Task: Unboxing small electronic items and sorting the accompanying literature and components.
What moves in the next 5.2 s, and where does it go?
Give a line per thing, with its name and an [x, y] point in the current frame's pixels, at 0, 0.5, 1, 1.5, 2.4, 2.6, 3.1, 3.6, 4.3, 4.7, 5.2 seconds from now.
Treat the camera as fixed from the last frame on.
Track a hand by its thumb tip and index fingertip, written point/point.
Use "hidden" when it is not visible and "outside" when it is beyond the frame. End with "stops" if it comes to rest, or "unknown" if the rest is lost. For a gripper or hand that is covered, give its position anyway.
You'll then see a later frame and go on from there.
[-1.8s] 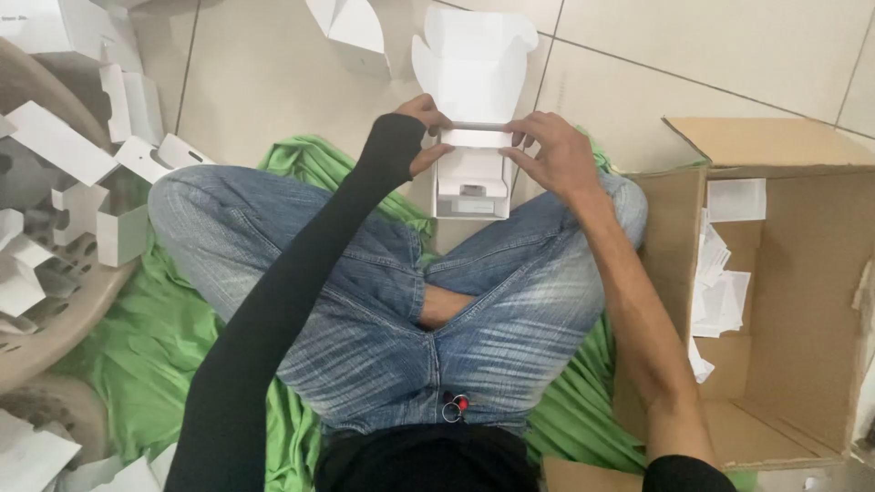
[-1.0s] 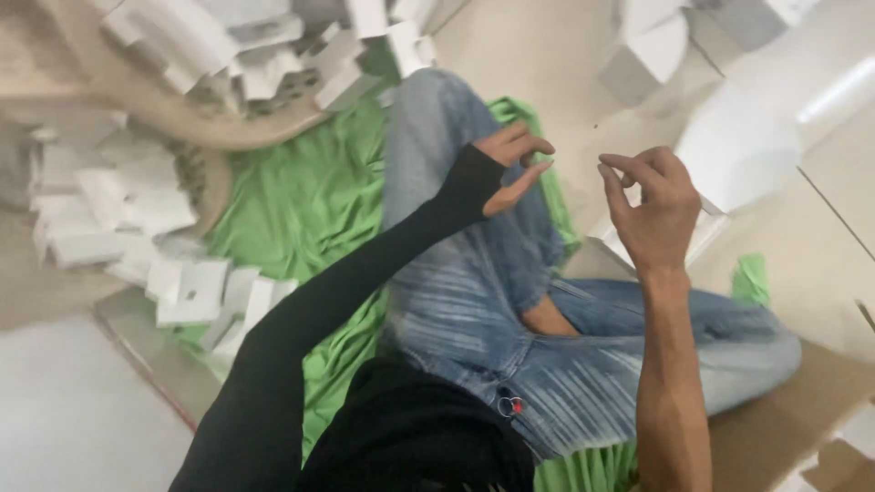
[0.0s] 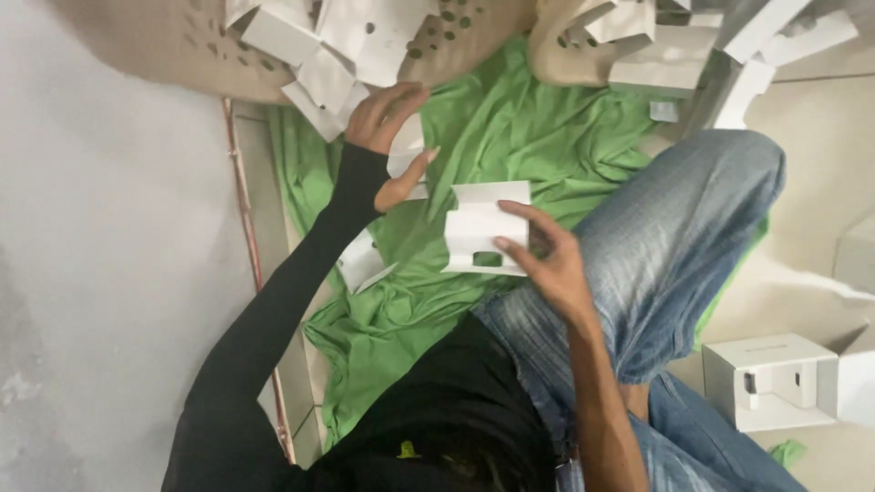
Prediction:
white product box with hinged lid: [777, 383] [777, 383] [777, 383] [777, 383] [777, 383] [777, 383] [793, 463] outside outside [780, 448] [771, 457]
slotted white cardboard tray insert: [488, 228] [681, 179] [634, 186] stops
white cardboard cover insert with hole: [407, 150] [407, 150] [411, 207] [772, 411] outside outside outside outside hidden hidden hidden
left hand: [430, 152]/[415, 90] [495, 182]/[515, 141] [430, 181]/[429, 163] [666, 369]/[783, 305] [812, 489]/outside [802, 478]/outside outside outside [795, 457]/[867, 423] [799, 468]/[828, 431] [727, 451]/[757, 416]
right hand: [499, 243]/[503, 206] [637, 269]/[691, 208] [514, 256]/[512, 218] [702, 437]/[759, 342] outside outside outside outside outside outside outside

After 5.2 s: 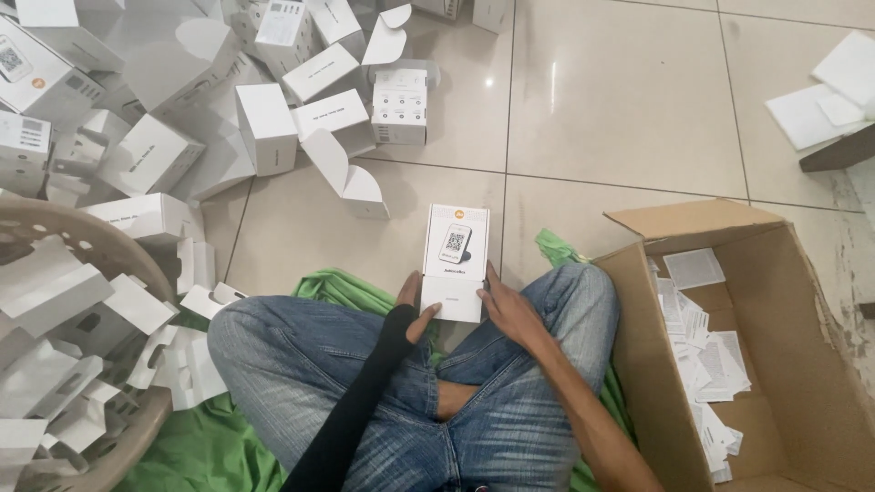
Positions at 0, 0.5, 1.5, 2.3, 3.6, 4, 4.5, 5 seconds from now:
white product box with rounded flaps: [349, 178] [349, 178] [349, 178] [349, 178] [349, 178] [348, 192] [399, 239] [417, 228]
left hand: [435, 304]/[412, 272] [434, 296]/[419, 275] [433, 293]/[418, 277] [450, 293]/[446, 247] [446, 242]/[443, 186] [338, 201]/[311, 189] [366, 247]/[389, 231] [422, 241]/[416, 213]
right hand: [481, 292]/[491, 258] [483, 289]/[489, 261] [476, 292]/[483, 297] [493, 291]/[502, 254] [508, 219]/[511, 189] [357, 232]/[361, 200] [416, 245]/[392, 251] [454, 206]/[439, 220]

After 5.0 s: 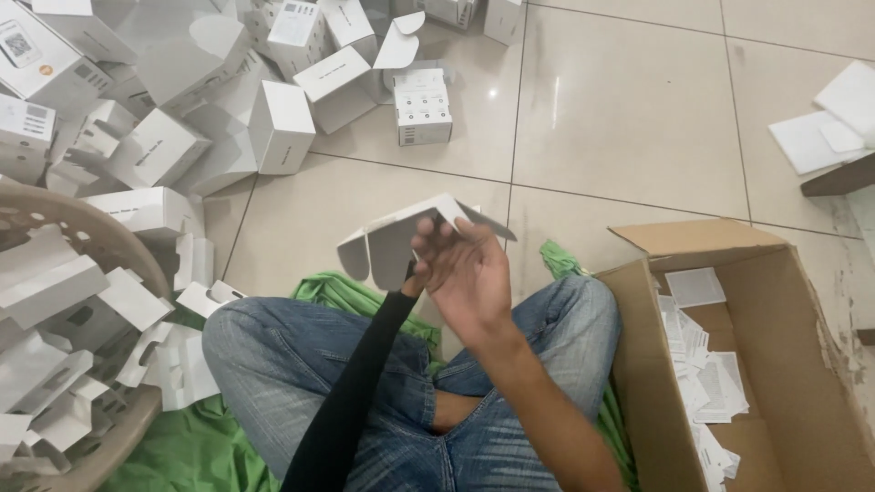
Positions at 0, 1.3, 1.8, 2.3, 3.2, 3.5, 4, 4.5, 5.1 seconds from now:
white product box with rounded flaps: [424, 239] [432, 266] [432, 266] [432, 266] [432, 266] [432, 266] [432, 266] [432, 266] [434, 286]
white Jio leaflets: hidden hidden hidden [718, 315] [727, 324] [690, 320] [513, 313] [434, 294] [446, 304]
small white paper slip: hidden hidden hidden hidden hidden [772, 374] [511, 286] hidden hidden
left hand: [428, 252]/[422, 223] [748, 354]/[790, 355] [702, 376]/[700, 356] [744, 317]/[760, 294] [770, 316]/[770, 288] [728, 296]/[710, 302] [513, 303]/[512, 287] [433, 301]/[423, 273] [448, 288]/[434, 275]
right hand: [465, 222]/[449, 235] [701, 380]/[713, 365] [682, 415]/[692, 402] [716, 385]/[728, 379] [680, 385]/[694, 388] [755, 379]/[759, 382] [565, 308]/[581, 277] [497, 277]/[486, 260] [466, 302]/[465, 276]

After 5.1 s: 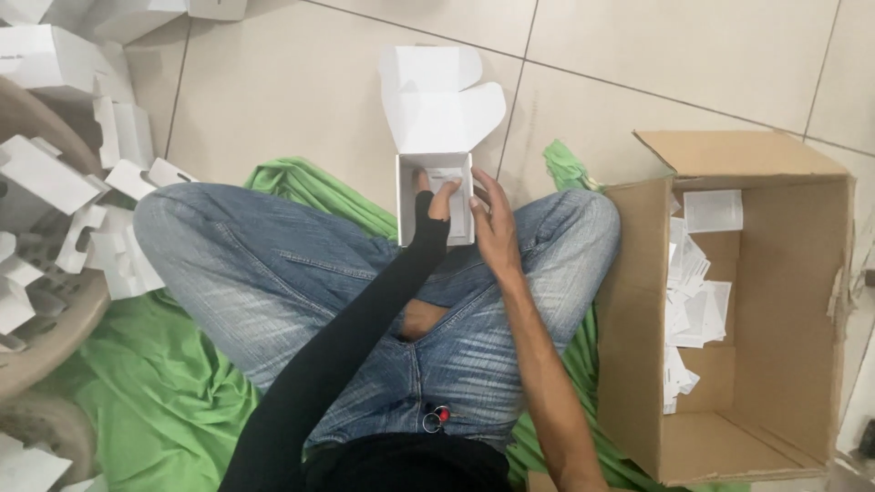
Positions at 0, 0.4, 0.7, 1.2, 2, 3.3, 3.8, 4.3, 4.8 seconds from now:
slotted white cardboard tray insert: [126, 254] [126, 254] [126, 254] [80, 327] [418, 219] [314, 214] stops
white Jio leaflets: [448, 198] [474, 201] [474, 201] [474, 201] hidden hidden hidden hidden hidden
left hand: [452, 182]/[438, 164] [294, 200]/[245, 143] [73, 254]/[13, 236] [55, 372]/[83, 325] [395, 202]/[397, 165] [93, 323]/[64, 304] unknown
right hand: [471, 200]/[474, 170] [367, 141]/[358, 99] [78, 183]/[49, 159] [103, 325]/[70, 300] [472, 196]/[465, 167] [132, 248]/[106, 241] [139, 371]/[120, 373] [165, 376]/[129, 368] [156, 381]/[115, 371]

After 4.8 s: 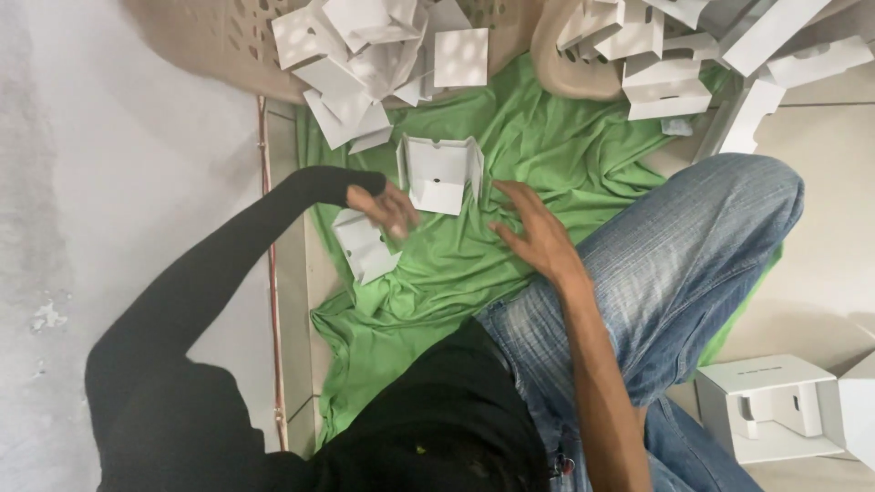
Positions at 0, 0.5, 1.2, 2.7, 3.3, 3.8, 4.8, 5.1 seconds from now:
white product box with rounded flaps: [775, 407] [775, 407] [775, 407] [775, 407] outside outside outside outside
white cardboard cover insert with hole: hidden hidden [431, 239] outside outside outside hidden hidden
right hand: [491, 228]/[495, 182] [491, 224]/[496, 181] [452, 270]/[457, 208] outside outside outside outside outside

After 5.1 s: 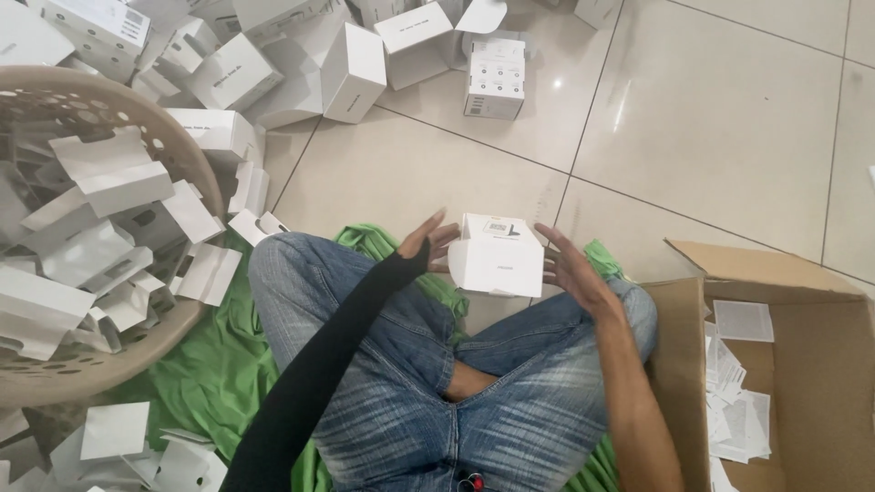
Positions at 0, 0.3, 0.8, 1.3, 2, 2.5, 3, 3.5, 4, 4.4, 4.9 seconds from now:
white product box with rounded flaps: [498, 256] [495, 245] [501, 253] [505, 255] [540, 244] [661, 188] hidden hidden hidden hidden hidden
open empty white product box: [350, 74] [350, 74] [350, 74] [350, 74] [350, 74] [350, 74] [350, 74] [350, 74] [383, 54] [408, 141] [483, 235]
left hand: [443, 216]/[454, 219] [483, 243]/[468, 203] [464, 284]/[457, 257] [474, 282]/[463, 253] [511, 239]/[495, 206] [575, 229]/[596, 196] [623, 222]/[662, 166] [437, 227]/[430, 169] [375, 74]/[339, 34] [429, 159]/[429, 139] [485, 291]/[489, 280]
right hand: [548, 237]/[539, 224] [513, 245]/[532, 211] [515, 290]/[528, 265] [510, 293]/[526, 262] [556, 249]/[580, 221] [632, 241]/[642, 217] [608, 231]/[635, 190] [582, 225]/[591, 196] [400, 71]/[424, 41] [465, 118]/[462, 117] [533, 293]/[545, 252]

